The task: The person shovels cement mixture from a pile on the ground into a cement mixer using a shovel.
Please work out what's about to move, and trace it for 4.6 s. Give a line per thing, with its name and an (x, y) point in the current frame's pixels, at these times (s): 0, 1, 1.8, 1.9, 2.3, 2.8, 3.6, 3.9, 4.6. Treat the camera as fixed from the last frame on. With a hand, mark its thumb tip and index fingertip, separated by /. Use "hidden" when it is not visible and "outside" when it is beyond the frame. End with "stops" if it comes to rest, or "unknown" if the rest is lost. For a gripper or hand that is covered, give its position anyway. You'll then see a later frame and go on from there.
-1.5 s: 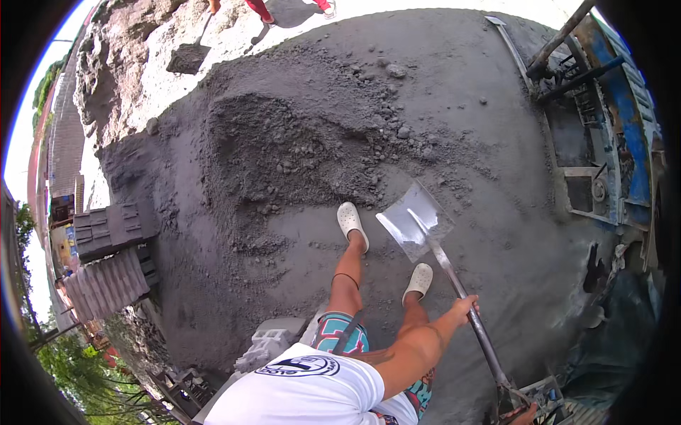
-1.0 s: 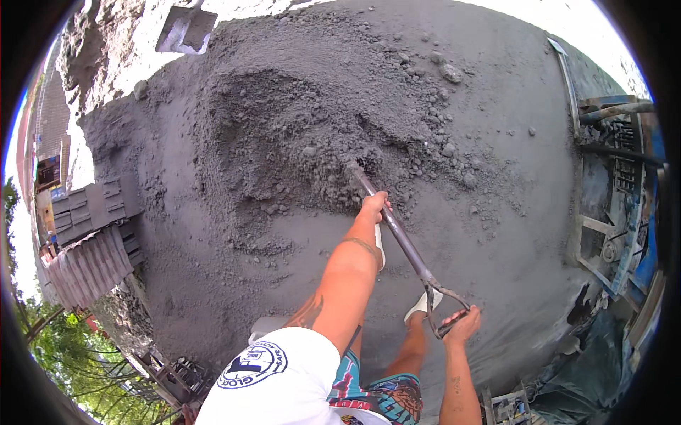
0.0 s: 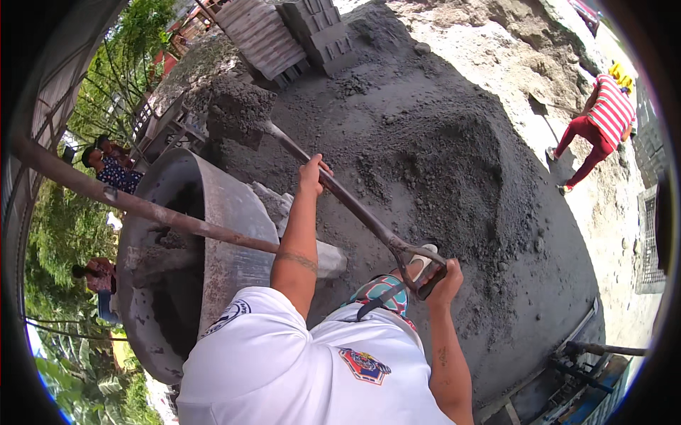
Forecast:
metal shovel with D-handle: (328, 181) (438, 330) (481, 242) (478, 238) (384, 187) (240, 225) (431, 332) (438, 325) (447, 238)
left hand: (320, 155)/(322, 165) (441, 346)/(437, 347) (481, 256)/(479, 258) (478, 252)/(476, 253) (395, 193)/(393, 196) (220, 189)/(225, 192) (433, 347)/(430, 347) (443, 336)/(440, 337) (450, 253)/(448, 255)
right hand: (452, 262)/(442, 270) outside (497, 339)/(490, 337) (502, 337)/(495, 336) (473, 288)/(464, 292) (349, 299)/(360, 295) outside outside (467, 350)/(459, 348)

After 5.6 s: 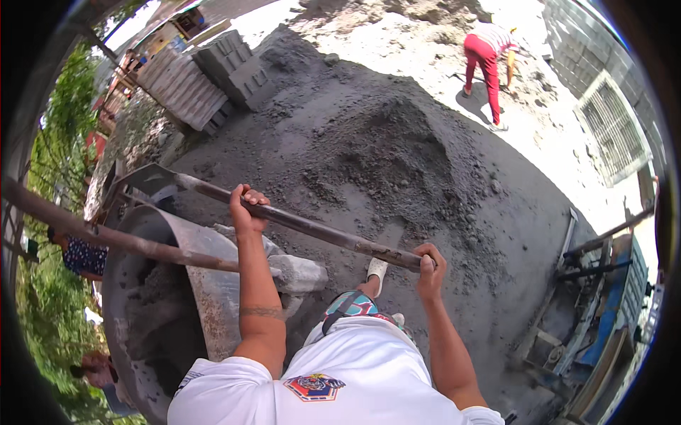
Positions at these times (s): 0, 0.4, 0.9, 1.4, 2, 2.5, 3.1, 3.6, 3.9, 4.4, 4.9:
metal shovel with D-handle: (275, 215) (398, 238) (412, 291) (421, 226) (294, 180) (261, 200) (412, 319) (393, 215) (393, 209) (302, 181) (263, 226)
left hand: (244, 184)/(249, 188) (407, 251)/(404, 255) (418, 312)/(415, 313) (422, 240)/(420, 242) (282, 170)/(286, 177) (221, 168)/(224, 180) (420, 328)/(416, 330) (396, 226)/(395, 228) (402, 225)/(402, 229) (315, 180)/(316, 185) (221, 205)/(229, 215)
right hand: (427, 257)/(419, 258) (443, 359)/(433, 360) (435, 382)/(427, 380) (455, 301)/(447, 301) (411, 229)/(404, 238) (383, 244)/(380, 246) (435, 422)/(426, 422) (420, 274)/(413, 274) (445, 274)/(438, 276) (427, 231)/(423, 238) (390, 235)/(392, 238)

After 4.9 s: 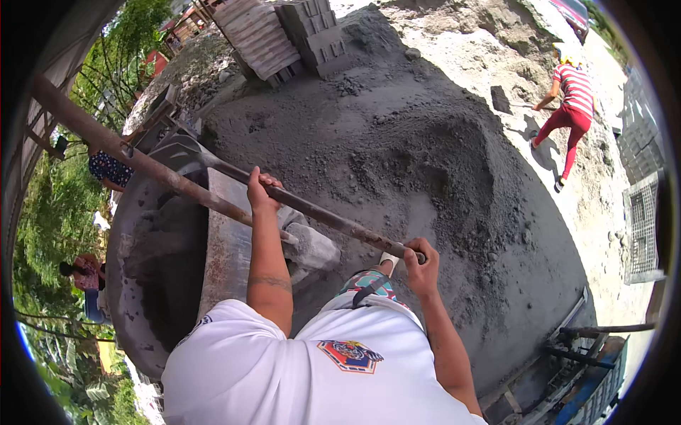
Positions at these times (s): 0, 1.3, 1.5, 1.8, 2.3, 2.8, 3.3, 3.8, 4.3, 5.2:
metal shovel with D-handle: (289, 200) (457, 212) (458, 205) (457, 204) (353, 149) (275, 192) (434, 237) (479, 287) (473, 199) (363, 197)
left hand: (255, 167)/(260, 179) (461, 219)/(459, 219) (461, 212)/(459, 213) (460, 217)/(459, 219) (360, 151)/(361, 156) (255, 166)/(258, 172) (445, 254)/(442, 257) (484, 299)/(481, 301) (474, 209)/(473, 211) (363, 192)/(366, 197)
right hand: (408, 249)/(409, 251) (478, 286)/(471, 284) (485, 273)/(478, 273) (505, 285)/(498, 285) (466, 224)/(459, 230) (412, 246)/(410, 251) (457, 371)/(448, 370) (496, 387)/(484, 384) (492, 263)/(485, 262) (479, 279)/(471, 286)

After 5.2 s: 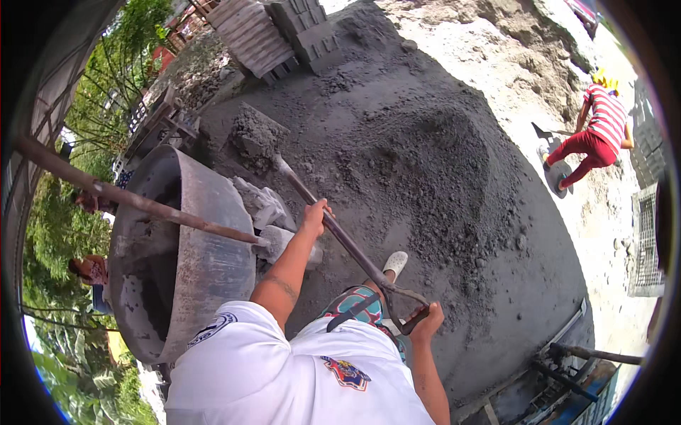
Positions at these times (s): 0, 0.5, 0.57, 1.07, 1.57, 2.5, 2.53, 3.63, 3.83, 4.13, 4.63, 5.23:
metal shovel with D-handle: (317, 208) (234, 227) (250, 219) (416, 294) (424, 309) (359, 193) (350, 189) (421, 240) (419, 325) (425, 314) (437, 251) (340, 179)
left hand: (326, 200)/(328, 205) (218, 191)/(223, 202) (237, 186)/(242, 196) (424, 302)/(419, 305) (426, 320)/(424, 321) (372, 193)/(371, 198) (357, 185)/(356, 190) (430, 249)/(424, 254) (421, 336)/(416, 337) (425, 319)/(422, 320) (439, 264)/(437, 265) (346, 172)/(346, 177)
right hand: (436, 303)/(427, 309) (340, 295)/(351, 290) (370, 291)/(377, 289) (409, 411)/(401, 409) (435, 398)/(427, 396) (450, 284)/(443, 289) (442, 279)/(435, 285) (427, 375)/(418, 373) outside (419, 399)/(412, 396) (439, 344)/(432, 341) (438, 267)/(431, 273)

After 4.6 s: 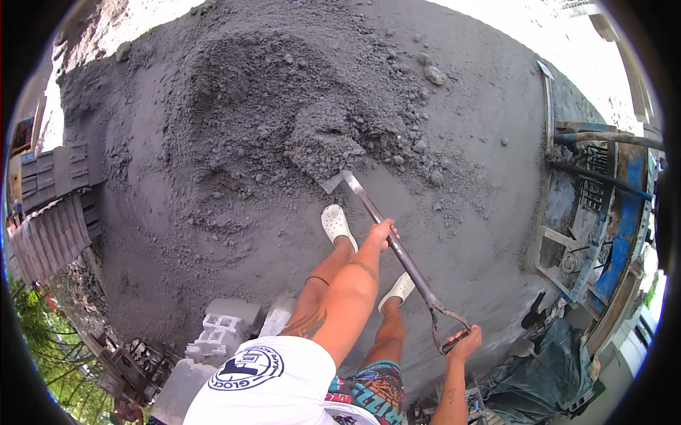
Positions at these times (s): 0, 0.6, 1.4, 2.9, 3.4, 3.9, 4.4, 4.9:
metal shovel with D-handle: (379, 220) (229, 357) (268, 424) (107, 194) (150, 167) (216, 177) (289, 212) (348, 192)
left hand: (393, 219)/(392, 222) (218, 323)/(225, 327) (237, 386)/(249, 389) (146, 250)/(138, 242) (183, 206)/(175, 199) (241, 256)/(235, 241) (345, 313)/(336, 290) (346, 226)/(339, 233)
right hand: (478, 324)/(470, 328) (417, 331)/(414, 338) outside/(404, 413) (106, 224)/(119, 224) (150, 181)/(165, 177) (243, 226)/(253, 214) (350, 277)/(352, 274) (464, 272)/(454, 282)

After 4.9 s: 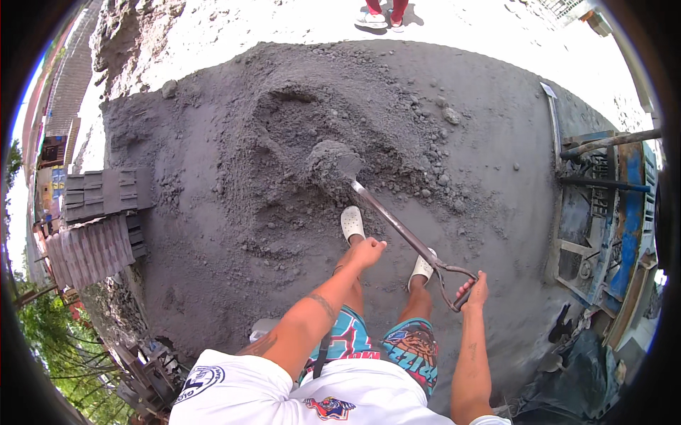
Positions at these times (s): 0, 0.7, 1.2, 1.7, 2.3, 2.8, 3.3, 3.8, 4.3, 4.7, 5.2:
metal shovel with D-handle: (389, 219) (390, 255) (459, 311) (354, 329) outside (238, 399) (472, 285) (508, 302) (457, 215) (442, 249) (443, 322)
left hand: (388, 245)/(382, 251) (390, 240)/(389, 244) (461, 290)/(460, 294) (359, 307)/(362, 307) outside (228, 408)/(232, 407) (463, 251)/(459, 259) (512, 300)/(510, 304) (453, 208)/(453, 210) (441, 241)/(439, 244) (441, 297)/(440, 299)
right hand: (478, 276)/(471, 284) (469, 339)/(462, 344) (541, 381)/(533, 387) (498, 341)/(493, 349) outside/(287, 422) (414, 345)/(408, 353) (524, 347)/(516, 352) (558, 368)/(551, 372) (529, 269)/(523, 275) (514, 319)/(508, 324) (531, 368)/(524, 375)

